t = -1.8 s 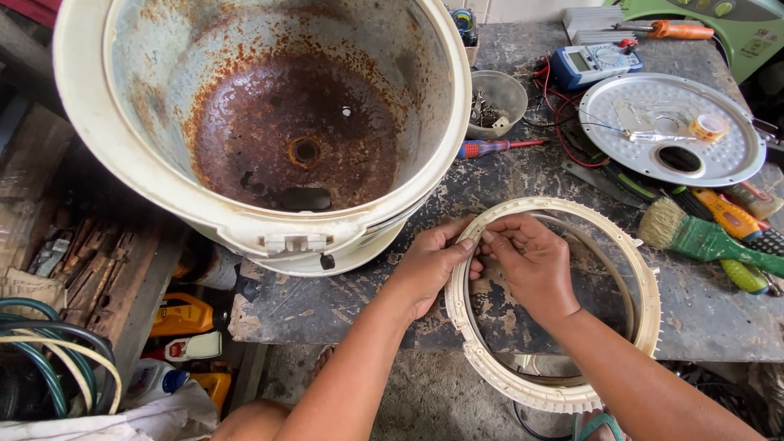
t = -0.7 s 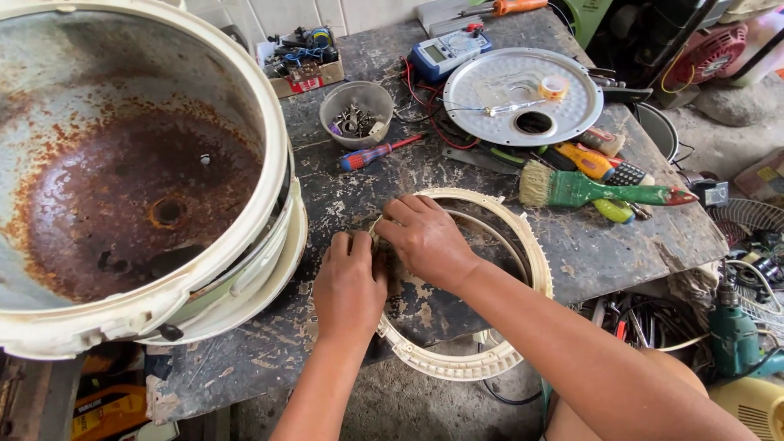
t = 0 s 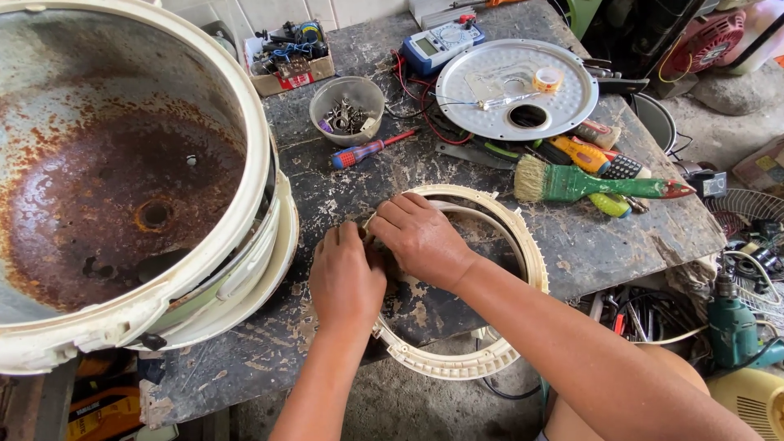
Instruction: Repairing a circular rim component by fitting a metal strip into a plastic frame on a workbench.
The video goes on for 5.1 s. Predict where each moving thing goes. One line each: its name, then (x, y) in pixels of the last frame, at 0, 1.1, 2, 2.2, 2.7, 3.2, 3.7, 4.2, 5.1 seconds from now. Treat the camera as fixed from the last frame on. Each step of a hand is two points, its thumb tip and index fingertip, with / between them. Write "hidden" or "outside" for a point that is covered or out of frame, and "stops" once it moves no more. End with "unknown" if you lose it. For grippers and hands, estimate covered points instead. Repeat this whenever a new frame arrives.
thin grey circular strip: (488, 220) (395, 238) (397, 229) (394, 222) (386, 220) (384, 223) (382, 220) (380, 215) (389, 207)
left hand: (370, 253)/(357, 239) (375, 265)/(373, 261) (373, 260)/(366, 261) (370, 257)/(359, 258) (369, 256)/(358, 255) (369, 253)/(359, 251) (367, 254)/(357, 252) (365, 247)/(358, 249) (374, 233)/(365, 231)
right hand: (375, 229)/(374, 226) (423, 226)/(423, 230) (437, 220)/(436, 218) (430, 218)/(431, 213) (417, 212)/(420, 206) (415, 211)/(417, 205) (414, 208)/(415, 202) (405, 203)/(406, 196) (413, 198)/(410, 194)

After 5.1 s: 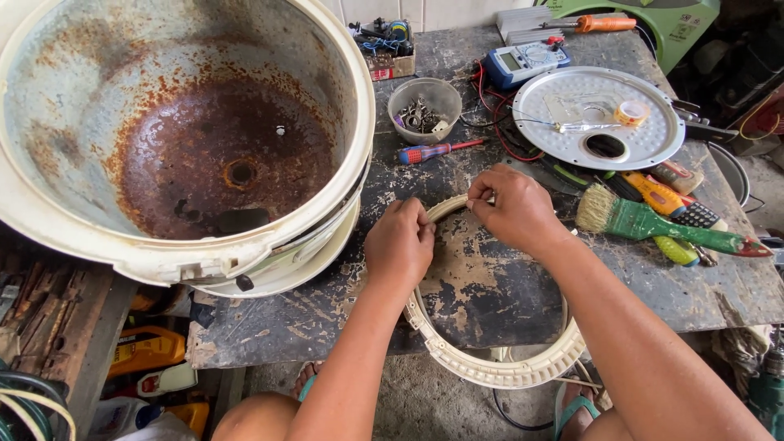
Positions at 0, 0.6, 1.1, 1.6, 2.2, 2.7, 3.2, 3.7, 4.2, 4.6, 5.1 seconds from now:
thin grey circular strip: (451, 209) (429, 225) (429, 224) (437, 217) (457, 210) (455, 211) (454, 212) (455, 212) (453, 216) (462, 213) (485, 212)
left hand: (431, 232)/(423, 228) (421, 245)/(411, 243) (420, 246)/(412, 240) (421, 249)/(429, 232) (419, 247)/(432, 227) (420, 246)/(417, 238) (421, 244)/(418, 238) (421, 247)/(419, 238) (420, 266)/(409, 240) (409, 271)/(398, 247) (447, 380)/(443, 390)
right hand: (476, 206)/(475, 202) (446, 216)/(445, 216) (439, 213)/(442, 214) (452, 207)/(454, 210) (483, 202)/(490, 202) (483, 203)/(498, 208) (481, 204)/(491, 204) (478, 205)/(489, 206) (482, 210)/(489, 206) (511, 217)/(512, 208) (574, 265)/(570, 255)

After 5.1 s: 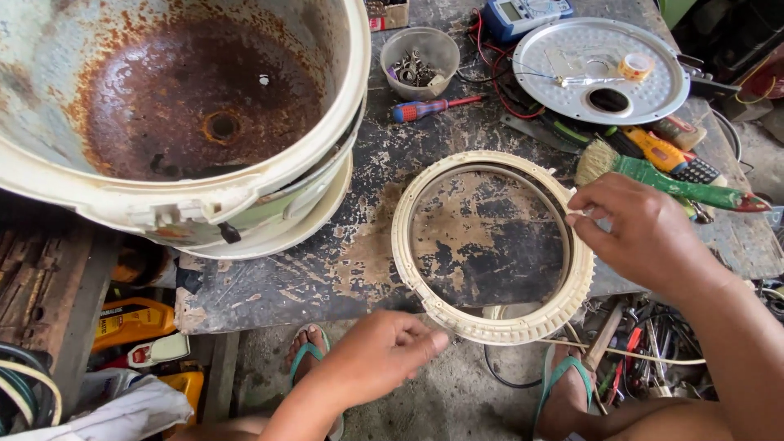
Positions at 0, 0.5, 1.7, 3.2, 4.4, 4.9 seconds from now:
cream plastic ring frame: (494, 247) (495, 250) (496, 266) stops
thin grey circular strip: (484, 168) (489, 171) (477, 183) (484, 184) (480, 183) (477, 184)
left hand: (446, 335)/(441, 346) (461, 329)/(471, 322) (452, 336)/(458, 328) (450, 334)/(442, 326) (450, 336)/(447, 315) (452, 335)/(442, 312)
right hand: (574, 220)/(570, 210) (502, 306)/(509, 311) (502, 342)/(506, 351) (458, 321)/(450, 328) (452, 320)/(442, 309) (448, 317)/(447, 315)

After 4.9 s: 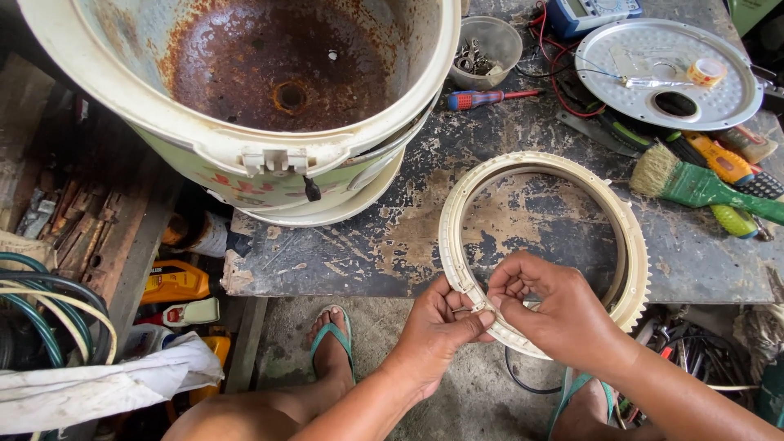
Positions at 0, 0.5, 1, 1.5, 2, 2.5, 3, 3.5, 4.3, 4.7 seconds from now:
cream plastic ring frame: (544, 256) (547, 252) (499, 207) (524, 204) (538, 205) (545, 201) (551, 202) (542, 202) (546, 202) (539, 201)
thin grey circular strip: (537, 169) (543, 167) (488, 137) (516, 132) (542, 131) (552, 127) (564, 127) (552, 126) (552, 126) (544, 127)
left hand: (494, 317)/(485, 294) (495, 314)/(487, 284) (481, 282)/(466, 265) (524, 327)/(527, 333) (482, 245)/(486, 246) (490, 249)/(487, 248) (494, 233)/(497, 238) (487, 251)/(493, 254) (486, 256)/(491, 256) (478, 270)/(477, 269)
right hand: (493, 298)/(492, 296) (485, 282)/(476, 262) (497, 291)/(470, 257) (563, 287)/(523, 257) (553, 279)/(546, 272) (553, 268)/(551, 275) (522, 265)/(516, 269) (516, 260)/(511, 264) (512, 268)/(507, 269) (530, 273)/(524, 276)

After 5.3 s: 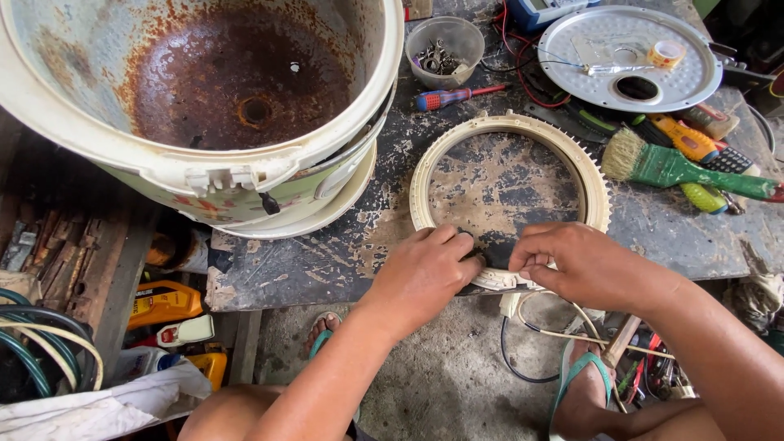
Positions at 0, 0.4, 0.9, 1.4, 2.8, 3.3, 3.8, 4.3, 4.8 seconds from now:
cream plastic ring frame: (508, 202) (511, 202) (512, 201) (513, 201) (522, 204) (524, 207) (521, 206) stops
thin grey circular strip: (505, 130) (507, 130) (512, 129) (514, 129) (525, 132) (522, 132) (510, 131) (496, 131) (498, 130)
left hand: (463, 278)/(469, 268) (457, 276)/(469, 269) (458, 275)/(468, 268) (457, 275)/(467, 268) (456, 268)/(469, 257) (414, 217)/(418, 197) (422, 200)/(414, 185) stops
right hand: (524, 270)/(514, 275) (526, 267)/(518, 275) (533, 265)/(538, 273) (549, 265)/(543, 267) (532, 281)/(517, 281) (486, 255)/(478, 255) (456, 244)/(453, 243) (460, 237)/(449, 242) (455, 239)/(447, 232)

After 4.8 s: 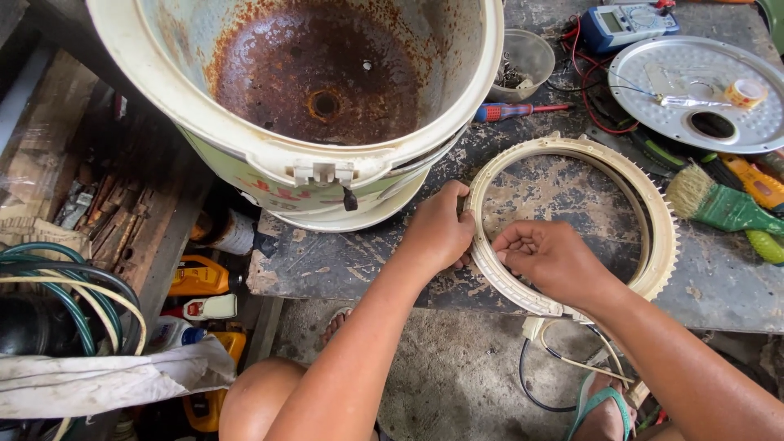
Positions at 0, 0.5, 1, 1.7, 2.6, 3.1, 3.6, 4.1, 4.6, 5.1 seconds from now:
left hand: (472, 214)/(468, 198) (497, 255)/(469, 195) (498, 254)/(464, 199) (496, 251)/(463, 198) (493, 254)/(463, 201) stops
right hand: (501, 256)/(493, 248) (498, 247)/(487, 241) (486, 232)/(485, 238) (484, 232)/(491, 239) (481, 222)/(484, 223) (485, 214)/(486, 216) (484, 203)/(490, 203) (493, 184)/(490, 189) (487, 200)/(489, 202) (492, 189)/(491, 191)

